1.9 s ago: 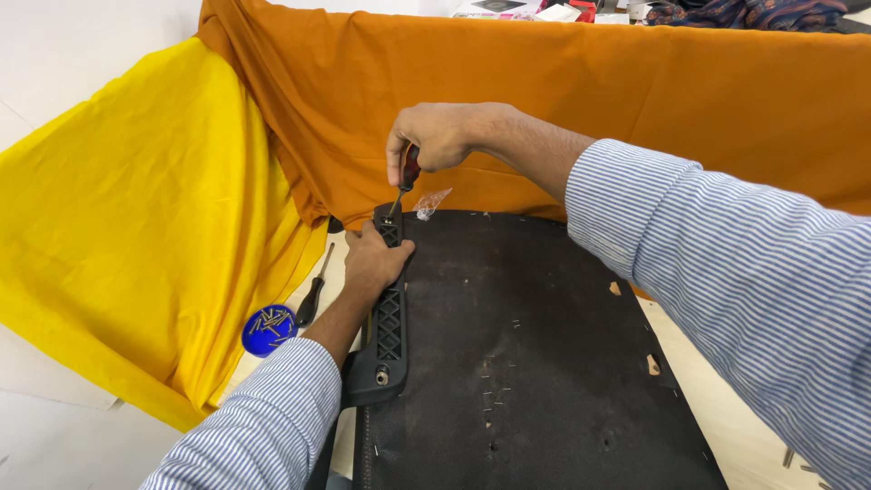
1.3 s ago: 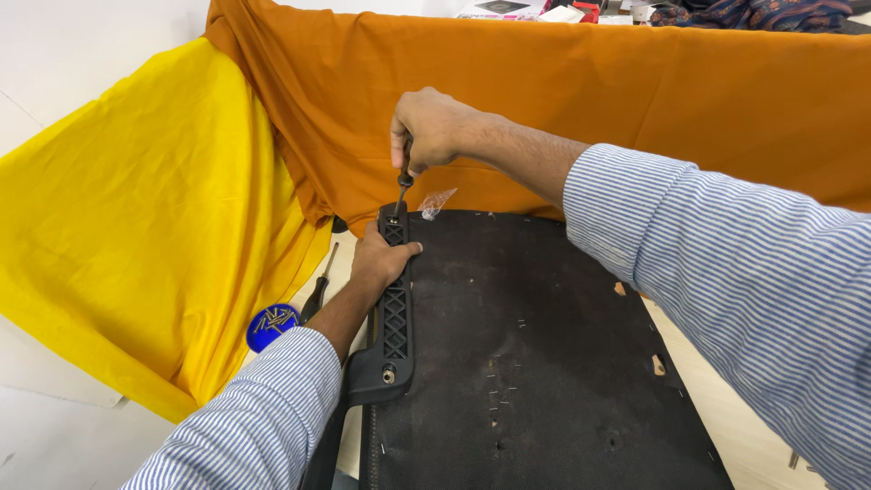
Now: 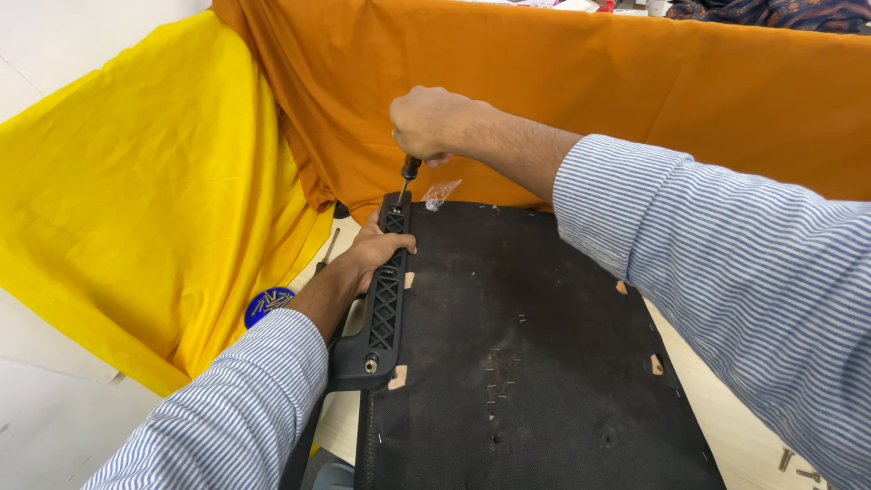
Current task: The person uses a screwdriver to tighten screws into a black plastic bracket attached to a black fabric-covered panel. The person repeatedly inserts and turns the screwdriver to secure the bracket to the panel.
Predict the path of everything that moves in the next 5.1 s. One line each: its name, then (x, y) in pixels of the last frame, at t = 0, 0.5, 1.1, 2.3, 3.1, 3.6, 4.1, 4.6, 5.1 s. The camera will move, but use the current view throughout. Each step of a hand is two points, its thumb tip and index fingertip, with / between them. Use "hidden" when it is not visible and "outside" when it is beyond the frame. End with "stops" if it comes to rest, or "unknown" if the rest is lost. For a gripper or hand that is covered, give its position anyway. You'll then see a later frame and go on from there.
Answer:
red and black handled screwdriver: (411, 166) (424, 179) (491, 266) (453, 211) (407, 171) (398, 182) (410, 168) (400, 172) (412, 169)
left hand: (412, 250)/(396, 214) (417, 249)/(401, 218) (422, 234)/(406, 203) (418, 252)/(384, 204) (422, 235)/(392, 192) (419, 212)/(394, 190) (422, 223)/(383, 204) stops
right hand: (407, 135)/(432, 157) (438, 180)/(424, 175) (497, 270)/(477, 287) (464, 227)/(458, 209) (413, 170)/(399, 160) (391, 159)/(376, 147) (413, 154)/(392, 129) (394, 151)/(363, 131) (408, 111)/(397, 111)

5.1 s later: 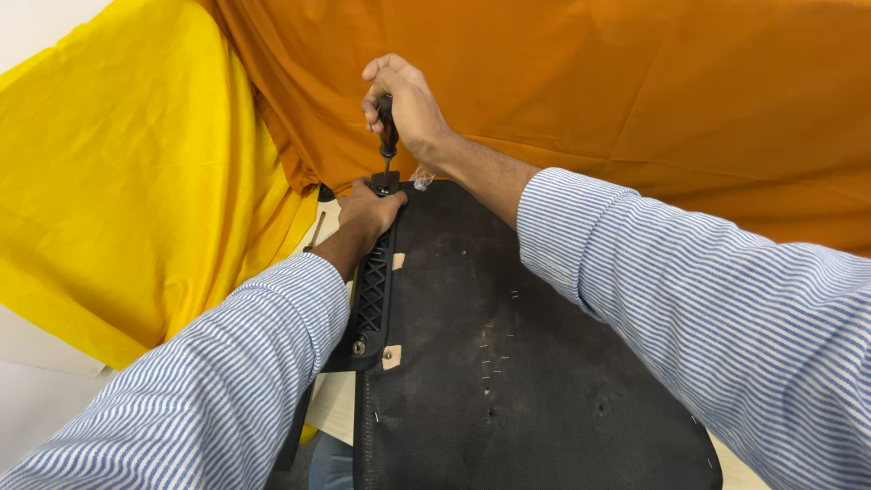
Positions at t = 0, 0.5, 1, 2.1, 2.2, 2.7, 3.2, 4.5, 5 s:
left hand: (404, 200)/(362, 185) (405, 198)/(362, 183) (394, 181)/(362, 183) (410, 200)/(364, 182) (410, 198)/(364, 182) (411, 199)/(364, 182) (396, 179)/(361, 178) (409, 198)/(364, 180) (407, 197)/(364, 179)
right hand: (380, 80)/(368, 81) (402, 73)/(394, 102) (360, 69)/(371, 119) (379, 120)/(393, 124) (382, 129)/(383, 127) (383, 127)/(367, 105) (387, 111)/(385, 94) (394, 140)/(376, 139) (384, 115)/(411, 120)

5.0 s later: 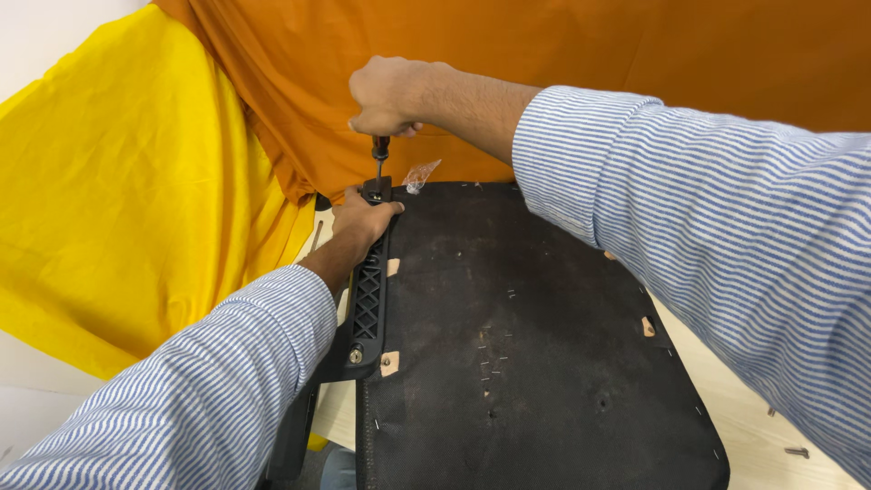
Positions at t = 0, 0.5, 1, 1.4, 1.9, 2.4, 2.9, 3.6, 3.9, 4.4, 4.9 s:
left hand: (402, 208)/(359, 193) (402, 208)/(357, 192) (402, 210)/(357, 194) (401, 209)/(355, 192) (384, 184)/(375, 186) (380, 195)/(380, 187) (382, 195)/(376, 186) (385, 193)/(375, 196) (386, 196)/(379, 197) stops
right hand: (372, 129)/(399, 132) (380, 149)/(369, 142) (361, 132)/(389, 139) (362, 144)/(353, 146) (380, 146)/(376, 128) (372, 141)/(383, 141) (372, 150)/(360, 152) (377, 155)/(370, 155) (380, 135)/(372, 132) (373, 155)/(361, 159) (387, 128)/(401, 132)

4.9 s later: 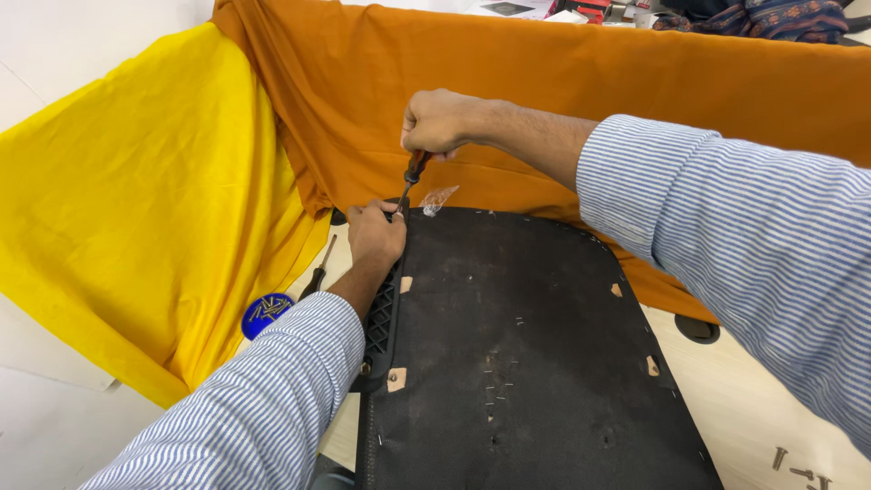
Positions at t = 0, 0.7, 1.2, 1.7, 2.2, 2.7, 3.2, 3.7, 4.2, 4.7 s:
red and black handled screwdriver: (414, 170) (406, 160) (422, 171) (406, 174) (404, 172) (410, 176) (397, 177) (406, 170) (410, 168) (405, 179)
left hand: (401, 217)/(393, 213) (417, 236)/(373, 200) (407, 214)/(396, 210) (402, 215)/(391, 212) (401, 218)/(391, 213) (402, 219)/(392, 217) (406, 219)/(387, 200) (418, 234)/(376, 206) (418, 233)/(386, 207) (419, 231)/(385, 207)
right hand: (415, 147)/(427, 152) (405, 154)/(408, 152) (431, 172)/(417, 163) (401, 158)/(412, 151) (406, 163)/(411, 161) (406, 161)/(432, 167) (399, 180)/(385, 167) (417, 170)/(398, 160) (408, 155)/(402, 146) (401, 171)/(396, 157)

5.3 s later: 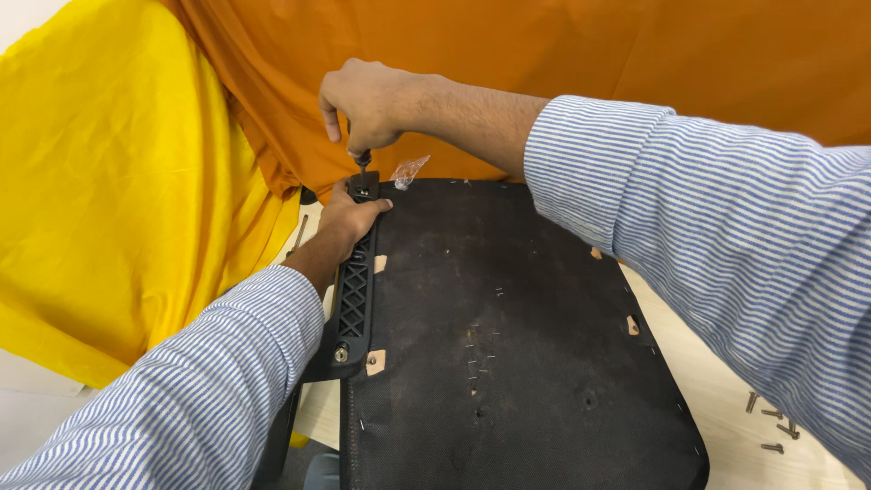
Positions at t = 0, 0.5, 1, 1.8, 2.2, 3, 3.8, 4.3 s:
left hand: (389, 206)/(349, 183) (387, 207)/(350, 183) (389, 207)/(348, 184) (377, 189)/(349, 184) (376, 189)/(349, 185) (386, 206)/(348, 185) stops
right hand: (368, 152)/(354, 137) (340, 131)/(364, 123) (378, 151)/(361, 137) (357, 132)/(357, 133) (379, 146)/(359, 133) (376, 154)/(363, 140) (368, 149)/(350, 128) (371, 144)/(387, 140)

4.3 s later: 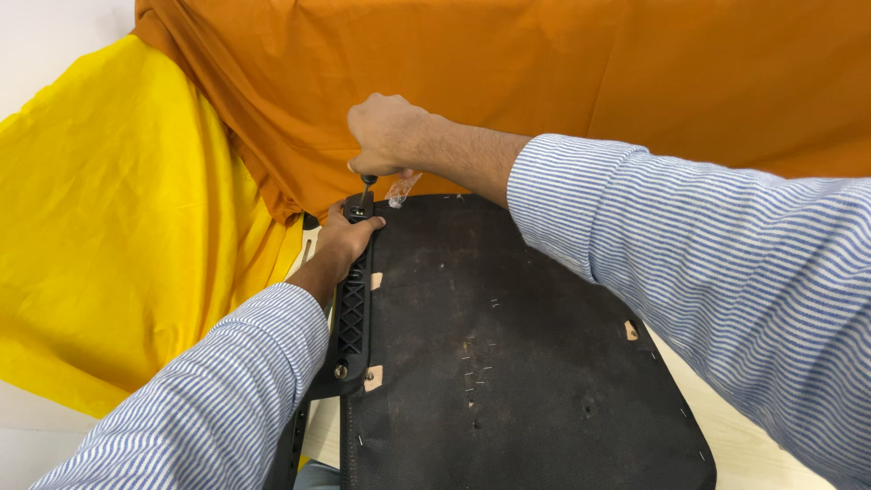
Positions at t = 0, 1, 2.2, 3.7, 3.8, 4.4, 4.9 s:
red and black handled screwdriver: (369, 177) (355, 167) (338, 171) (349, 170) (348, 170) (358, 171) (370, 174)
left hand: (382, 222)/(344, 206) (364, 208)/(348, 199) (365, 208)/(347, 196) (360, 193)/(350, 195) (359, 199)/(352, 198) (376, 221)/(337, 195) (381, 226)/(343, 192)
right hand: (366, 164)/(381, 159) (362, 165)/(349, 153) (350, 147)/(317, 165) (337, 144)/(368, 156) (339, 147)/(368, 154) (343, 149)/(377, 159) (376, 174)/(374, 164)

